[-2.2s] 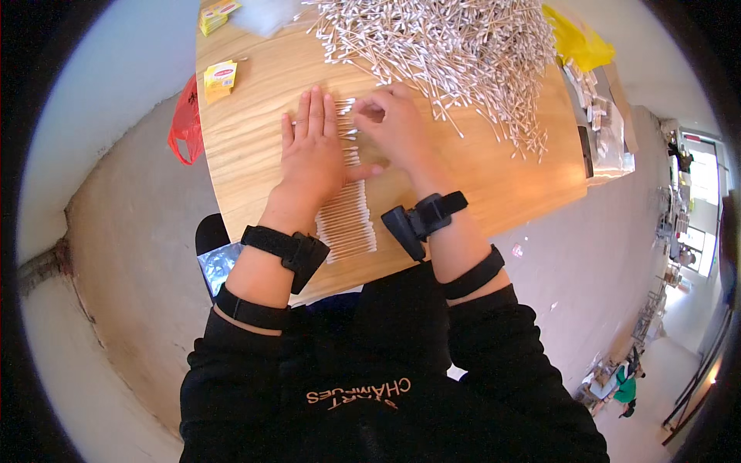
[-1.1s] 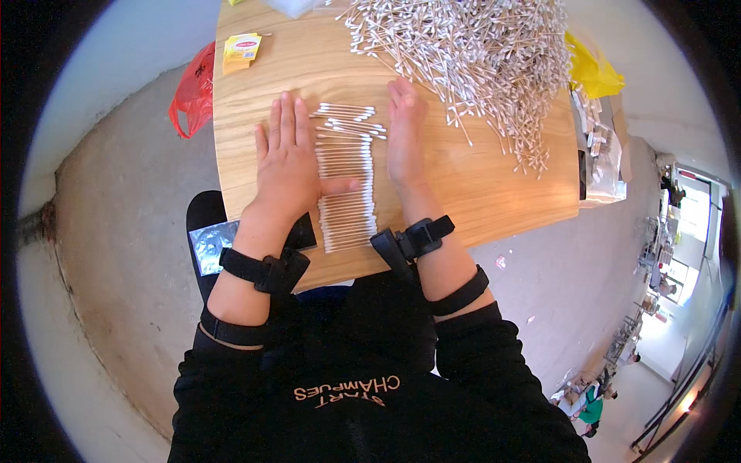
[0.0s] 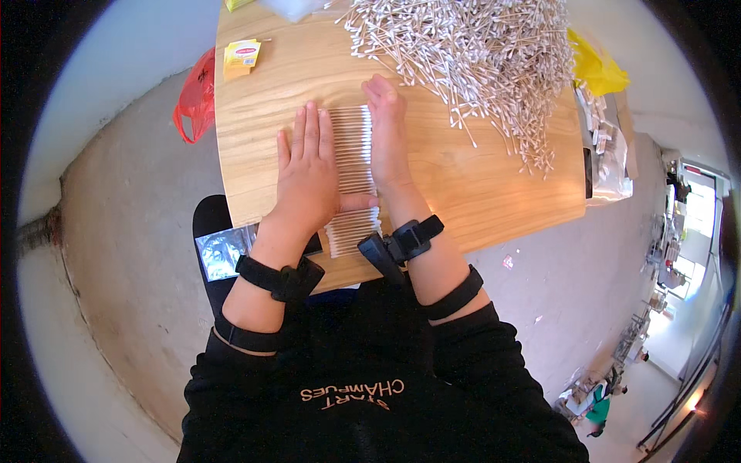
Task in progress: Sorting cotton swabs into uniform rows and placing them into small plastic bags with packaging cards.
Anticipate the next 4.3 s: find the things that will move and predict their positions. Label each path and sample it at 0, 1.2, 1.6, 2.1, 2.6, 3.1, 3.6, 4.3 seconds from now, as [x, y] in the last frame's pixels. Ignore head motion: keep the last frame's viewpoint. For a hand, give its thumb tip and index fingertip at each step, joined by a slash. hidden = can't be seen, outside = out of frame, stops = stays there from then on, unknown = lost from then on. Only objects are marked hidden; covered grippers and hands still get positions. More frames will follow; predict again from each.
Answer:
batch of cotton swabs: [351, 234] [355, 225] [355, 225] [355, 225] [358, 219] stops
left hand: [372, 204]/[319, 111] [343, 239]/[285, 165] [323, 274]/[275, 224] [327, 277]/[275, 242] [386, 263]/[339, 201] [375, 265]/[340, 200] [371, 263]/[340, 199] [365, 261]/[342, 199]
right hand: [386, 94]/[377, 78] [487, 416]/[474, 393] outside outside [479, 207]/[454, 185] [381, 186]/[391, 170] [368, 197]/[372, 193] [376, 184]/[382, 169]

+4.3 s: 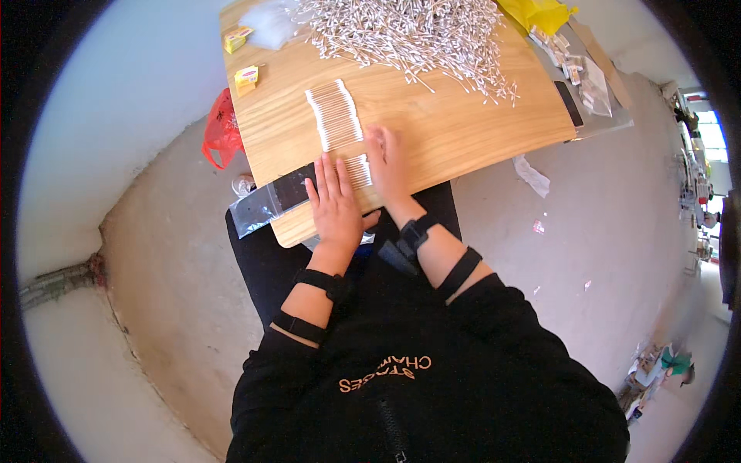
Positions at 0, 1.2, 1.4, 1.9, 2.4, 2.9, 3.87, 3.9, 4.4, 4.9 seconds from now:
clear plastic bag: [255, 211] [255, 211] [244, 217] [244, 225] [236, 221] [266, 207] stops
batch of cotton swabs: [353, 172] [308, 187] [300, 189] [297, 197] [284, 189] [285, 197] [280, 200] stops
left hand: [374, 215]/[338, 159] [334, 208]/[293, 173] [303, 207]/[277, 186] [282, 201]/[273, 203] [276, 196]/[270, 198] [248, 196]/[255, 198] [258, 193]/[266, 203] [257, 194]/[264, 204] [236, 206]/[255, 203] [247, 202]/[257, 200]
right hand: [359, 139]/[363, 130] [299, 158]/[293, 132] [302, 155]/[296, 133] [300, 161]/[292, 142] [286, 168]/[276, 148] [287, 164]/[273, 146] [282, 174]/[284, 153] [282, 175]/[284, 154] [266, 78]/[258, 64] [265, 77]/[264, 72]

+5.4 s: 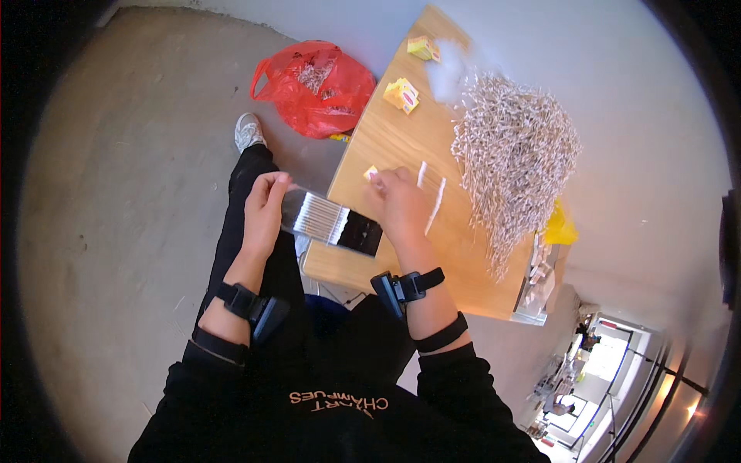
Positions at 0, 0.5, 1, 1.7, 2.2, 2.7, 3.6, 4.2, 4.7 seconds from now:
yellow packaging card: [372, 174] [369, 174] [381, 183] [357, 219] [361, 218] [334, 224] [315, 211] [320, 217] [320, 217]
batch of cotton swabs: [321, 219] [320, 215] [320, 213] [317, 211] [317, 212] [313, 211] [301, 206] [308, 212] [308, 212]
batch of cotton swabs: [430, 220] [430, 220] [430, 220] [430, 220] [430, 220] [430, 220] [430, 220] [421, 223] [418, 234]
left hand: [280, 176]/[287, 177] [286, 181]/[289, 183] [300, 184]/[295, 190] [304, 184]/[298, 195] [302, 185]/[297, 195] [304, 185]/[297, 196] [304, 179]/[297, 194] [402, 253]/[416, 206] [397, 257]/[410, 209]
right hand: [374, 184]/[382, 177] [359, 187]/[378, 170] [367, 191]/[377, 183] [361, 218]/[369, 212] [369, 221]/[372, 213] [343, 226]/[349, 214] [354, 203]/[359, 185] [447, 262]/[440, 248] [444, 259]/[437, 243]

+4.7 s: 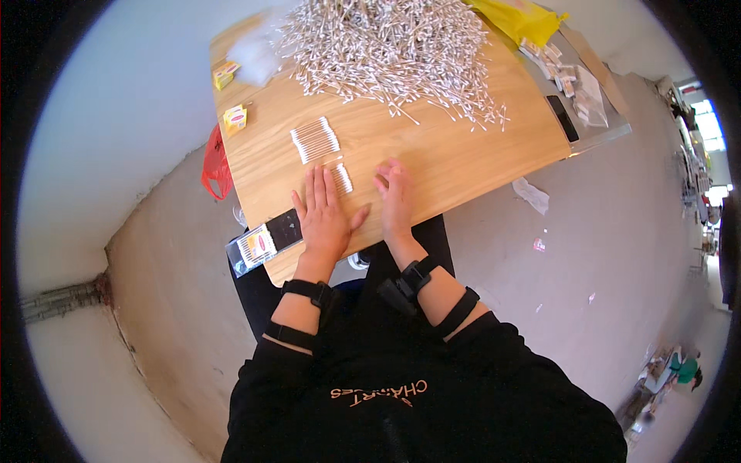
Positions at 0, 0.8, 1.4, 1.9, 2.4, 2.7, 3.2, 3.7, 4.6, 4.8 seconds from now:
clear plastic bag: [251, 250] [251, 250] [251, 250] [256, 247] [265, 244] [267, 242] [262, 246] [259, 246] [243, 255] [243, 255]
yellow packaging card: [258, 244] [258, 244] [258, 244] [264, 242] [272, 239] [274, 238] [271, 242] [270, 240] [259, 245] [259, 245]
batch of cotton swabs: [248, 249] [248, 249] [248, 249] [253, 248] [260, 246] [263, 244] [261, 248] hidden hidden hidden
batch of cotton swabs: [340, 179] [315, 212] [288, 230] [281, 233] [283, 232] [284, 231] [272, 239] [276, 235] [267, 241] [267, 241]
left hand: [364, 206]/[324, 168] [350, 242]/[309, 199] [341, 251]/[289, 214] [242, 240]/[220, 240] [241, 235]/[252, 236] [247, 234]/[257, 234] [244, 235]/[254, 238] [243, 236]/[253, 239] [337, 188]/[297, 154] [354, 164]/[318, 134]
right hand: [397, 170]/[390, 160] [327, 182]/[321, 168] [312, 186]/[302, 165] [296, 191]/[288, 178] [299, 192]/[291, 177] [298, 192]/[290, 178] [279, 206]/[270, 191] [290, 205]/[286, 193] [379, 156]/[384, 144] [373, 157]/[379, 143]

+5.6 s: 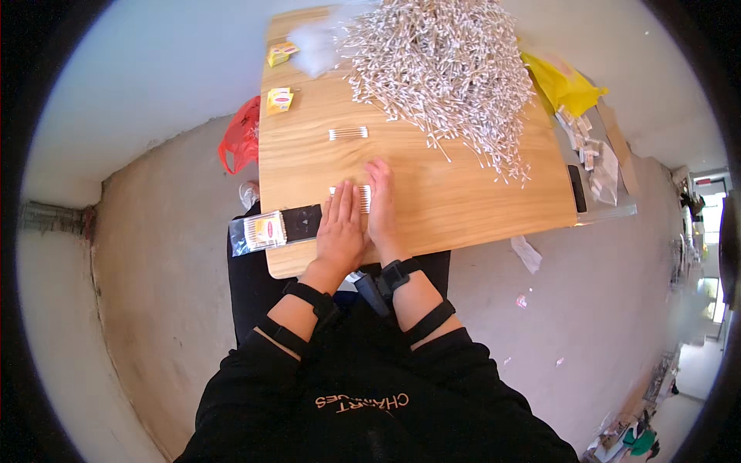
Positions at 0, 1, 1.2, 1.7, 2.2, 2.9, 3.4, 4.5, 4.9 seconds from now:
batch of cotton swabs: [358, 199] [331, 231] [330, 225] [321, 225] [315, 222] [309, 222] [311, 222] [298, 224] [293, 226]
left hand: [367, 229]/[354, 187] [359, 268]/[327, 211] [358, 269]/[321, 211] [355, 271]/[318, 212] [299, 240]/[259, 197] [306, 238]/[288, 202] [334, 262]/[301, 210] [247, 212]/[258, 222] [247, 214]/[258, 222]
right hand: [385, 172]/[377, 158] [346, 194]/[346, 170] [348, 193]/[345, 171] [340, 194]/[333, 172] [332, 190]/[330, 175] [319, 190]/[319, 177] [324, 185]/[325, 174] [315, 191]/[311, 176] [313, 194]/[307, 176]

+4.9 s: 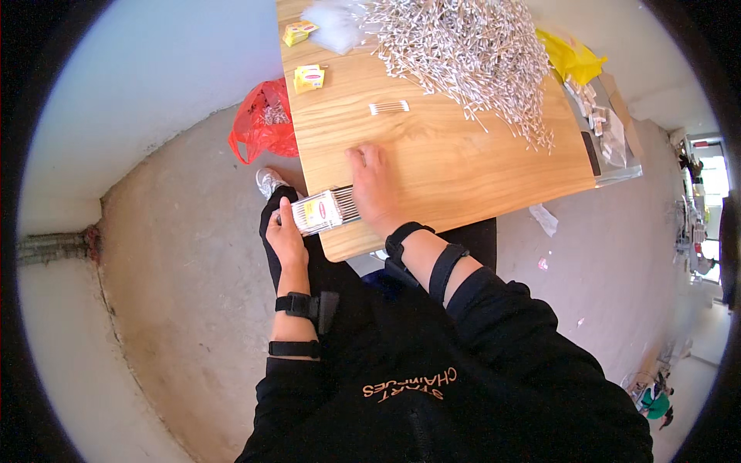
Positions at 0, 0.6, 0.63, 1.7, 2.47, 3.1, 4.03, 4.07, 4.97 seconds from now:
clear plastic bag: [310, 214] [308, 214] [308, 215] [328, 204] stops
small bunch of cotton swabs: [389, 108] [389, 108] [389, 108] [389, 108] [422, 175] hidden [425, 177] stops
left hand: [284, 199]/[296, 207] [283, 198]/[297, 206] [283, 198]/[297, 206] [292, 187]/[261, 174] [438, 199]/[416, 157] unknown
right hand: [359, 170]/[350, 152] [376, 164]/[371, 153] [380, 165]/[371, 155] [454, 147]/[472, 136] [426, 153]/[428, 147] [442, 150]/[440, 145] [413, 142]/[409, 126] [413, 144]/[406, 129] [420, 135]/[415, 121]

